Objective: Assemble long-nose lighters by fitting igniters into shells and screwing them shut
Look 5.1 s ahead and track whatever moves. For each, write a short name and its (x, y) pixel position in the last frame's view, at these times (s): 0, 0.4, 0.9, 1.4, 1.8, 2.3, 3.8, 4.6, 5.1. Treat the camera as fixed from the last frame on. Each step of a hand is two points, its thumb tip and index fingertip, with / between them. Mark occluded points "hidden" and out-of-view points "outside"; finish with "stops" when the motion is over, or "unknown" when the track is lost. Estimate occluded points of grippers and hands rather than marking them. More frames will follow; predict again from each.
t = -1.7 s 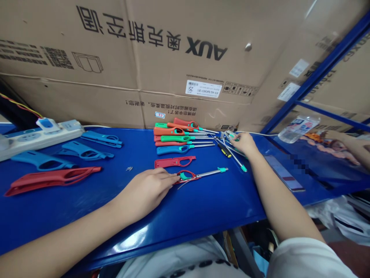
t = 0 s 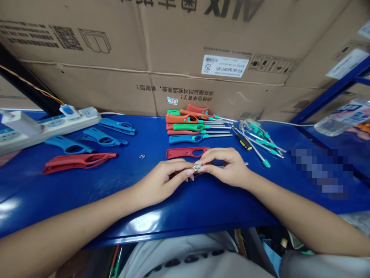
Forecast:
small clear igniter insert: (194, 168) (194, 169) (186, 156) (187, 158) (187, 161) (187, 163) stops
left hand: (193, 172)/(199, 178) (193, 171)/(197, 181) (189, 159)/(190, 159) (190, 162)/(190, 161) (190, 165)/(189, 162) (190, 167)/(189, 165) (189, 166)/(192, 163) stops
right hand: (199, 169)/(197, 168) (200, 171)/(198, 169) (198, 182)/(194, 176) (198, 181)/(193, 177) (198, 175)/(197, 176) (196, 165)/(197, 166) (198, 162)/(201, 163) stops

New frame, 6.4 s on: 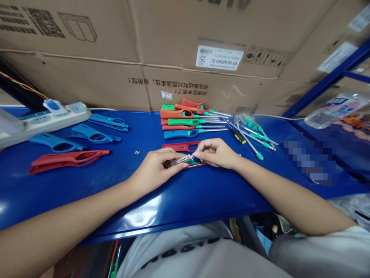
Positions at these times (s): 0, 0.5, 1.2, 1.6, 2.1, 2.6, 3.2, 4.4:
small clear igniter insert: (184, 159) (186, 159) (184, 159) (184, 160) (183, 160) (183, 158) (182, 158) (177, 165)
left hand: (186, 164)/(189, 159) (187, 163)/(190, 160) (187, 163)/(191, 159) (187, 163)/(192, 160) (188, 162)/(191, 159) (187, 162)/(190, 159) (186, 163)/(186, 156) (178, 167)/(182, 166)

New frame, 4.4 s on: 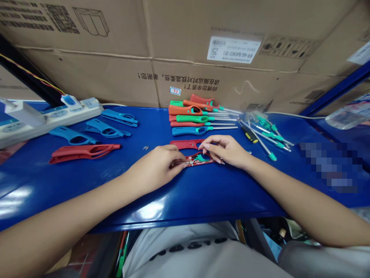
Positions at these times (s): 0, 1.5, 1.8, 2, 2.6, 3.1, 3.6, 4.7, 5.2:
left hand: (186, 164)/(189, 163) (186, 164)/(190, 164) (186, 163)/(189, 165) (186, 163)/(188, 165) (186, 163)/(189, 165) (185, 163)/(189, 164) (188, 164)/(191, 163) (188, 167)/(202, 163) (188, 167)/(204, 162)
right hand: (203, 145)/(200, 150) (203, 159)/(193, 154) (202, 167)/(190, 160) (202, 167)/(190, 162) (201, 165)/(193, 166) (203, 168)/(190, 165) (208, 158)/(206, 159) (213, 160)/(209, 162) unknown

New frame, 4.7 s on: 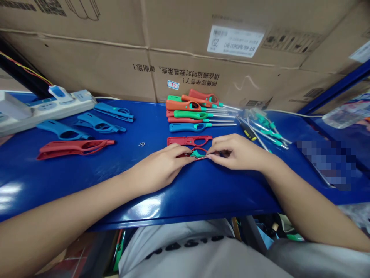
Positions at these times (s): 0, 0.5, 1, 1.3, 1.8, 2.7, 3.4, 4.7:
red shell cover half: (190, 141) (190, 141) (190, 141) (190, 141) (190, 141) (190, 141) (192, 140) (194, 148)
left hand: (185, 164)/(200, 160) (186, 164)/(202, 160) (186, 165)/(200, 161) (188, 166)/(194, 156) (176, 163)/(178, 160) (175, 164)/(180, 153) (178, 159)/(184, 153) (184, 154)/(190, 144)

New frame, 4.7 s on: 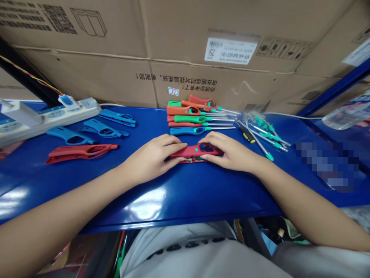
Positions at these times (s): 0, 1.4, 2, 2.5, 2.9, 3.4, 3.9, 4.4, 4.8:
red lighter body with metal nozzle: (195, 160) (194, 160) (194, 157) (193, 155) (193, 155) (196, 149) (195, 140) (195, 150) (194, 155)
red shell cover half: (194, 151) (193, 157) (192, 154) (192, 153) (192, 153) (195, 147) (195, 138) (193, 148) (190, 154)
left hand: (183, 157)/(189, 147) (181, 163)/(187, 156) (180, 160)/(186, 150) (185, 159)/(186, 153) (186, 159)/(186, 154) (183, 154)/(185, 149) (179, 146)/(179, 142) (182, 155)/(189, 143) (187, 163)/(189, 148)
right hand: (204, 158)/(198, 147) (201, 163)/(195, 152) (201, 161)/(197, 150) (202, 158)/(203, 155) (202, 158)/(203, 155) (206, 152)/(205, 149) (214, 142)/(214, 140) (208, 149)/(210, 147) (206, 156)/(202, 148)

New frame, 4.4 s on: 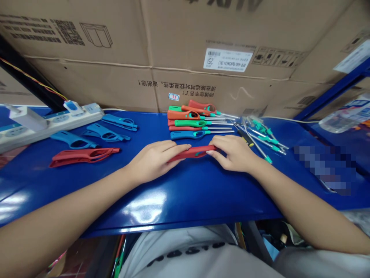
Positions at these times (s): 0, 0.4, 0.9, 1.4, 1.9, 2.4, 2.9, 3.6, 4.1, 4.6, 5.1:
red lighter body with metal nozzle: (195, 153) (194, 158) (200, 162) (198, 161) (196, 159) (193, 151) (191, 165) (190, 163) (190, 161) (189, 167) (170, 156)
red shell cover half: (194, 151) (190, 157) (198, 162) (196, 160) (194, 157) (191, 150) (189, 164) (188, 163) (189, 161) (188, 166) (171, 154)
left hand: (183, 159)/(190, 147) (188, 166)/(190, 151) (195, 163)/(197, 169) (196, 163)/(197, 168) (189, 167)/(194, 158) (184, 159)/(188, 150) (189, 169)/(189, 161) (186, 167)/(187, 160) (185, 165)/(183, 161) (187, 169)/(185, 168) (181, 158)/(178, 150)
right hand: (208, 152)/(210, 150) (206, 159)/(202, 151) (204, 166)/(199, 161) (203, 164)/(202, 161) (203, 160)/(203, 158) (210, 149)/(211, 149) (197, 165)/(203, 163) (200, 162)/(200, 161) (200, 160)/(200, 159) (192, 168)/(198, 166) (209, 152)/(210, 146)

